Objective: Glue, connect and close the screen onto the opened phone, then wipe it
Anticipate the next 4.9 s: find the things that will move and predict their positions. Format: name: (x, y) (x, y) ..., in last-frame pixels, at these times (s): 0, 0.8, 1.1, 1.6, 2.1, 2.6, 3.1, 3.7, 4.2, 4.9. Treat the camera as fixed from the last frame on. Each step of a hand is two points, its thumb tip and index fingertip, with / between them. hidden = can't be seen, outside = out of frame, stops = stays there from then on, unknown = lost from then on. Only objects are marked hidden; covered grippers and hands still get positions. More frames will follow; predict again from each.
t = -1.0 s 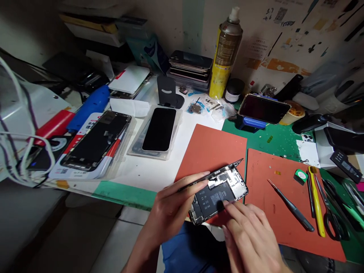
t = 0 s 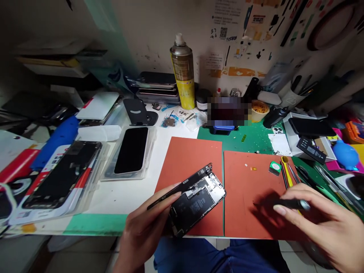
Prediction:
opened phone with attached screen: (196, 200) (194, 202) (195, 202) (188, 208) stops
gray precision screwdriver: (257, 178) (238, 142) (247, 150) (209, 195) (208, 195) (206, 199) (205, 199) (209, 196) (207, 197) (205, 200)
left hand: (168, 206)/(180, 195) (167, 209)/(180, 197) (170, 208)/(181, 196) (181, 210)/(181, 207) (178, 209)/(181, 209) (177, 209)/(181, 208) (177, 208)/(182, 207) (176, 208)/(181, 207) (177, 208)/(181, 208) (180, 209)/(181, 207)

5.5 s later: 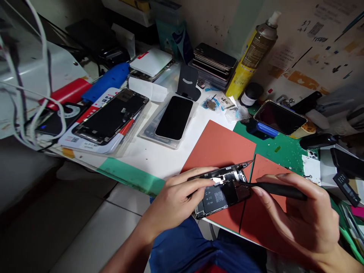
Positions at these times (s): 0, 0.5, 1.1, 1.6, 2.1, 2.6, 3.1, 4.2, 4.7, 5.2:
gray precision screwdriver: (270, 187) (267, 186) (262, 183) (260, 182) (254, 180) (247, 177) (247, 176) hidden (289, 152) (284, 150)
right hand: (259, 194)/(276, 174) (255, 192)/(273, 170) (250, 185)/(261, 173) (250, 184)/(261, 168) (244, 179)/(248, 171) (241, 180)/(237, 170) (244, 177)/(243, 172) unknown

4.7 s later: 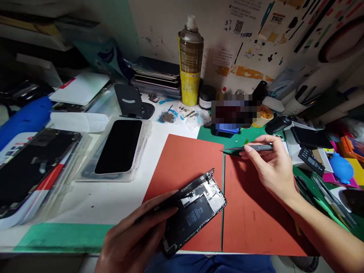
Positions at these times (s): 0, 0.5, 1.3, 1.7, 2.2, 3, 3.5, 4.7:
opened phone with attached screen: (192, 213) (194, 213) (184, 220) stops
gray precision screwdriver: (249, 149) (242, 149) (219, 202) (221, 204) (222, 212) (224, 211) (232, 203) (222, 201)
left hand: (160, 220)/(175, 213) (162, 219)/(176, 210) (175, 223)/(177, 224) (172, 222)/(177, 223) (172, 222)/(177, 223) (173, 223)/(177, 221) (166, 218)/(177, 214) (166, 217)/(177, 213)
right hand: (246, 148)/(255, 143) (239, 150)/(249, 144) (218, 200)/(226, 188) (217, 203)/(229, 189) (216, 214)/(231, 200) (217, 215)/(233, 198) (230, 205)/(236, 192) (218, 201)/(221, 196)

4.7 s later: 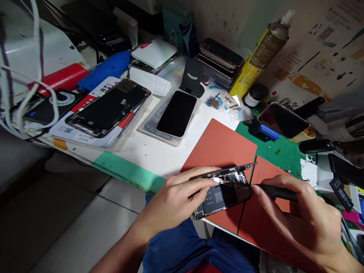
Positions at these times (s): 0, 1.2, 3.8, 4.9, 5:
gray precision screwdriver: (266, 190) (256, 182) (300, 158) (266, 198) (260, 197)
left hand: (205, 185)/(219, 185) (205, 183)/(219, 183) (198, 187)/(215, 183) (214, 192)/(219, 186) (214, 193)/(221, 188)
right hand: (261, 189)/(267, 185) (254, 182)/(252, 179) (297, 157)/(307, 154) (266, 203)/(276, 191) (258, 203)/(271, 189)

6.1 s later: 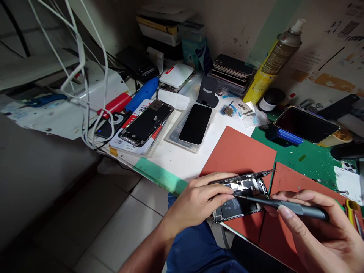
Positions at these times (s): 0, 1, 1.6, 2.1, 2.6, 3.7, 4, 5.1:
right hand: (278, 211)/(293, 197) (279, 214)/(295, 204) (280, 204)/(292, 196) (279, 202)/(291, 194) (278, 207)/(293, 198) (278, 211)/(296, 207) (278, 214)/(294, 207) (280, 211)/(297, 207)

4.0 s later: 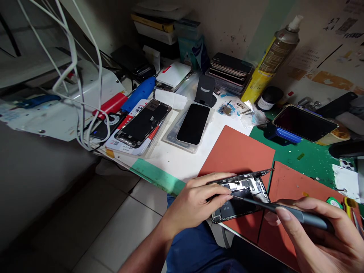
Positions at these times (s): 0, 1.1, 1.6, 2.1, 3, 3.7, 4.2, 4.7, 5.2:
gray precision screwdriver: (284, 211) (284, 210) (284, 210) (284, 209) (285, 210) (290, 204) (281, 199) (279, 198) (264, 193)

